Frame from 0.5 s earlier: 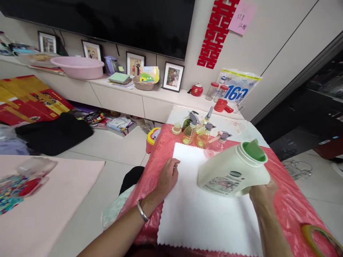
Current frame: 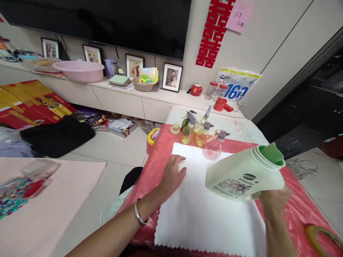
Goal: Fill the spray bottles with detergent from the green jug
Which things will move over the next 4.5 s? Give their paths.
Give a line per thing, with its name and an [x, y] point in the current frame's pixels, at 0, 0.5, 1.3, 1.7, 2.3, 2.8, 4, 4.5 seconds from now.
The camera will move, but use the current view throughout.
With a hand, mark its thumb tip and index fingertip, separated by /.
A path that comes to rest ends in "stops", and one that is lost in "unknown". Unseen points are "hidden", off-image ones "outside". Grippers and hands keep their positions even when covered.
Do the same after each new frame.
clear pink spray bottle: [213, 148] [214, 150] [189, 147] stops
grey and pink spray head: [221, 135] [221, 135] [195, 131] stops
left hand: [182, 169]/[186, 160] [215, 139]/[213, 136] [186, 132]/[188, 133] [185, 137]/[186, 130] [175, 176]/[178, 170] [182, 190]/[185, 194] [179, 185]/[172, 203] [179, 187]/[172, 204]

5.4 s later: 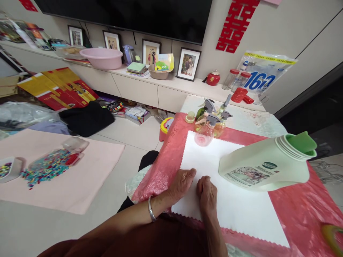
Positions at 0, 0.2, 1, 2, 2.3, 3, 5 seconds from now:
clear pink spray bottle: [204, 135] [204, 135] [204, 135] [205, 134] [205, 133] [200, 163] hidden
grey and pink spray head: [212, 119] [212, 119] [212, 119] [213, 119] [212, 120] [206, 147] [207, 153]
left hand: [195, 168]/[187, 183] [196, 168]/[187, 183] [196, 170]/[187, 184] [211, 147]/[199, 127] [212, 145]/[201, 129] [209, 174]/[200, 157] unknown
right hand: [207, 175]/[201, 193] [206, 176]/[201, 193] [206, 175]/[201, 193] [211, 184]/[203, 179] [207, 183]/[201, 179] [207, 175]/[213, 169] [202, 159]/[202, 153]

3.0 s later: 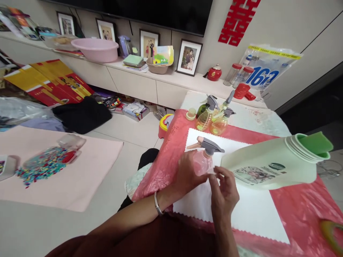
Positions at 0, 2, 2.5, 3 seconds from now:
grey and pink spray head: [209, 146] [212, 153] [212, 149] [221, 144]
right hand: [210, 175]/[216, 169] [205, 159]/[205, 152] [204, 159]/[205, 151] [209, 154]/[209, 148]

